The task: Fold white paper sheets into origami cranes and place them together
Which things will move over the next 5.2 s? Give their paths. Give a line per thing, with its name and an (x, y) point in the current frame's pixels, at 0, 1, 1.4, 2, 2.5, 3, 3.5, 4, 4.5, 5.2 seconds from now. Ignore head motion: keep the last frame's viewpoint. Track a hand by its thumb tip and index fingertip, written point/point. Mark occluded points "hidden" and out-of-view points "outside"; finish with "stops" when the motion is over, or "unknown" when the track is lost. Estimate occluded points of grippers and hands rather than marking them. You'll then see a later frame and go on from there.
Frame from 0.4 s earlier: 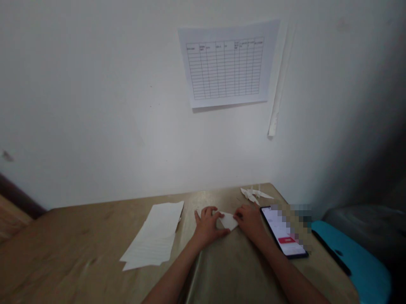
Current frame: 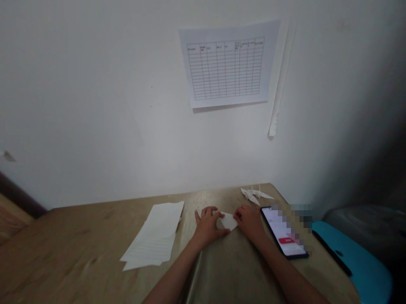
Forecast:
left hand: (228, 234)/(223, 218) (230, 230)/(228, 220) (226, 228)/(228, 219) (230, 230)/(228, 219) (231, 230)/(230, 219) (231, 231)/(228, 218) (231, 231)/(228, 218) (230, 231)/(228, 218) (230, 231)/(228, 218) (228, 226)/(228, 217)
right hand: (237, 215)/(236, 218) (234, 217)/(231, 216) (234, 218)/(231, 215) (235, 218)/(231, 214) (234, 218)/(231, 214) (234, 223)/(232, 214) (233, 223)/(234, 209) (239, 217)/(237, 204) (245, 211)/(239, 201) (245, 210)/(239, 203)

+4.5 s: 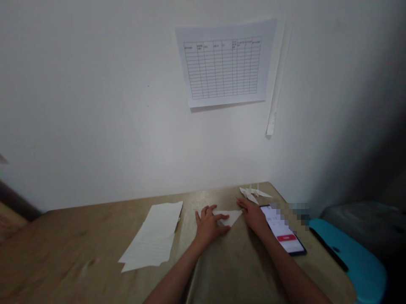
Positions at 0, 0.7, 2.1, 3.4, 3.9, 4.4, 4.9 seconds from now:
left hand: (229, 230)/(227, 218) (227, 225)/(227, 216) (224, 225)/(227, 215) (229, 229)/(227, 216) (225, 226)/(227, 216) (226, 226)/(227, 216) (225, 225)/(222, 210)
right hand: (244, 210)/(237, 200) (244, 209)/(237, 202) (231, 228)/(234, 209) (243, 211)/(237, 211) (243, 211)/(237, 211) (234, 223)/(236, 210) (231, 227)/(234, 209)

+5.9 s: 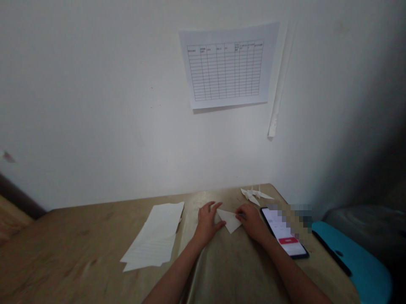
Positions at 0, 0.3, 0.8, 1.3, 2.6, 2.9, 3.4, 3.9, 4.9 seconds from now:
folded white origami paper: (230, 220) (230, 208) (227, 213) (228, 211) (228, 212) (229, 213) (230, 218) stops
left hand: (222, 223)/(221, 204) (223, 223)/(222, 213) (218, 220)/(222, 214) (222, 218)/(226, 211) (228, 221)/(227, 208) (227, 222)/(226, 208) (222, 222)/(226, 211) (219, 222)/(224, 217) (226, 222)/(229, 213)
right hand: (239, 215)/(237, 215) (240, 210)/(240, 211) (235, 215)/(234, 213) (233, 215)/(230, 210) (231, 213)/(230, 207) (234, 213)/(231, 206) (240, 215)/(233, 211) (242, 217)/(234, 215) (239, 218)/(234, 215)

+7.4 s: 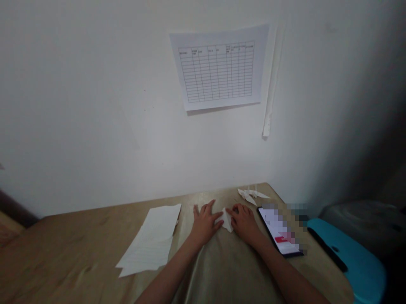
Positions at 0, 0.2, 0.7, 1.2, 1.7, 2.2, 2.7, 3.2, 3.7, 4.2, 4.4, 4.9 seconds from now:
left hand: (222, 223)/(224, 214) (224, 221)/(225, 209) (225, 221)/(224, 209) (225, 221)/(224, 209) (224, 221)/(224, 208) (225, 222)/(224, 208) (223, 223)/(221, 215) (220, 225)/(218, 222) (221, 225)/(222, 215) (224, 229)/(223, 212) (223, 229)/(223, 216) (229, 237)/(223, 217)
right hand: (234, 220)/(226, 210) (234, 220)/(226, 210) (235, 219)/(231, 212) (236, 219)/(240, 220) (235, 218)/(231, 213) (233, 219)/(226, 208) (232, 218)/(232, 212) (234, 218)/(239, 219) (237, 218)/(237, 216) stops

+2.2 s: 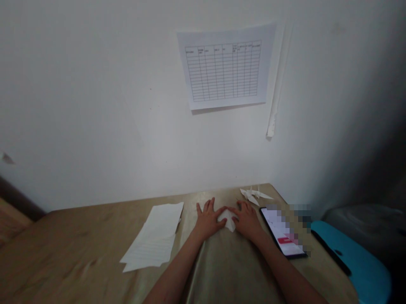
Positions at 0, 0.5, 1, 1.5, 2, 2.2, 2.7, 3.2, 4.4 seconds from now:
left hand: (227, 221)/(226, 207) (224, 222)/(223, 215) (222, 224)/(219, 221) (222, 224)/(224, 214) (226, 228)/(225, 211) (225, 228)/(225, 215) (230, 237)/(225, 216) (227, 232)/(226, 219) (230, 232)/(226, 218)
right hand: (234, 218)/(228, 208) (234, 218)/(233, 212) (236, 217)/(241, 218) (239, 217)/(238, 215) (243, 221)/(236, 216) (243, 221)/(236, 216) (239, 218)/(235, 216) (236, 215)/(234, 216) (234, 214)/(232, 215)

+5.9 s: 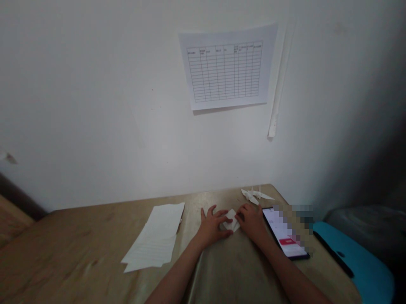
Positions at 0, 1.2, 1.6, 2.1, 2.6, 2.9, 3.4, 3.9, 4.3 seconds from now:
right hand: (238, 215)/(237, 216) (238, 214)/(237, 214) (238, 213)/(237, 214) (238, 214)/(238, 213) (237, 215)/(237, 214) (234, 225)/(237, 215) (236, 220)/(237, 214) (239, 213)/(238, 212) (240, 211)/(237, 213)

